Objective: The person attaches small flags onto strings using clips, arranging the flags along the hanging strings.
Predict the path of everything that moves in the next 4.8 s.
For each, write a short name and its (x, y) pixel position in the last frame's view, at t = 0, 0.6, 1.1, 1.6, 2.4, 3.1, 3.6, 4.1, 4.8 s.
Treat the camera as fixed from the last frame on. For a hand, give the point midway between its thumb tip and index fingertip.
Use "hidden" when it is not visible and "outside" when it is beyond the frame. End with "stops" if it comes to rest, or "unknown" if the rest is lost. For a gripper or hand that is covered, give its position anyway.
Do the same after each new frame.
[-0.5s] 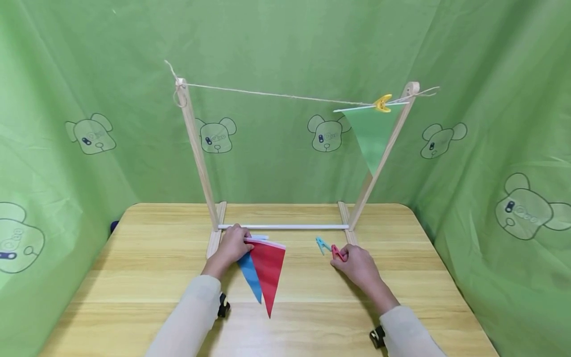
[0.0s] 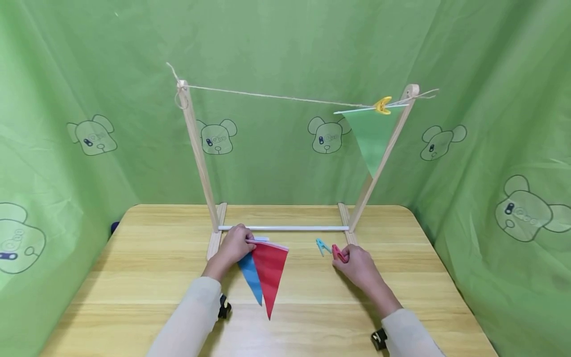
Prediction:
red triangular flag: (269, 268) (271, 265) (274, 261) (272, 258) (274, 251) (271, 244) (273, 232) (273, 223) (281, 213)
red clip: (339, 254) (337, 245) (336, 241) (334, 236) (333, 230) (334, 220) (332, 212) (333, 204) (332, 195)
left hand: (268, 244) (272, 240) (274, 238) (272, 237) (273, 231) (272, 221) (273, 213) (274, 206) (280, 195)
right hand: (351, 259) (351, 250) (351, 243) (350, 237) (349, 231) (351, 220) (349, 213) (349, 205) (350, 196)

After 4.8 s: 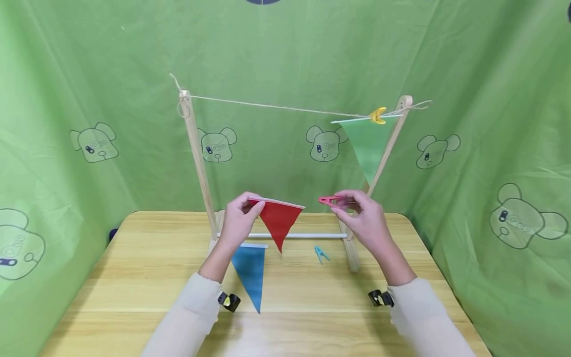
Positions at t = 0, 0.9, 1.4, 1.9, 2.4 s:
red triangular flag: (279, 219) (285, 203) (287, 192) (288, 184) (290, 177)
red clip: (329, 201) (333, 183) (333, 170) (333, 158) (336, 149)
left hand: (279, 201) (284, 183) (283, 172) (285, 162) (286, 155)
right hand: (347, 202) (351, 184) (352, 170) (353, 159) (355, 150)

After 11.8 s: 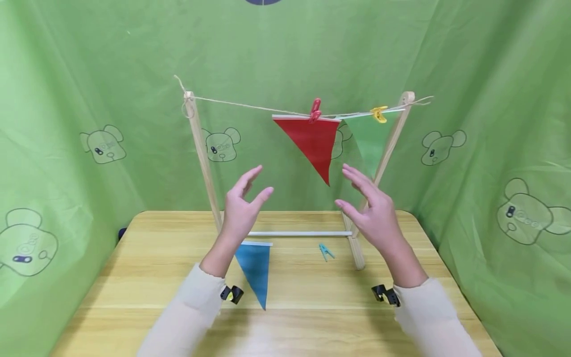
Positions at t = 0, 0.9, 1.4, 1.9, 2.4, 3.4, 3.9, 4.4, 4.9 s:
left hand: (281, 176) (278, 215) (274, 231) (266, 235) (263, 239) (257, 240) stops
right hand: (352, 186) (345, 223) (340, 237) (338, 247) (337, 250) (338, 255) stops

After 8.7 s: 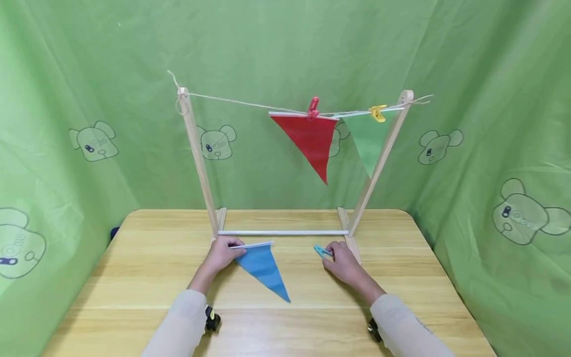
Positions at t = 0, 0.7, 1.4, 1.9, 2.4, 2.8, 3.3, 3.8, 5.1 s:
blue triangular flag: (262, 265) (261, 266) (260, 266) (257, 264) (257, 258) (257, 255) (256, 246) (254, 238) (258, 220)
light blue clip: (322, 252) (323, 252) (325, 248) (326, 244) (330, 238) (331, 233) (332, 228) (331, 219) (322, 192)
left hand: (260, 249) (261, 248) (261, 244) (259, 241) (259, 238) (260, 234) (259, 228) (258, 221) (261, 202)
right hand: (339, 255) (340, 255) (340, 250) (342, 245) (347, 239) (347, 235) (348, 229) (347, 219) (340, 192)

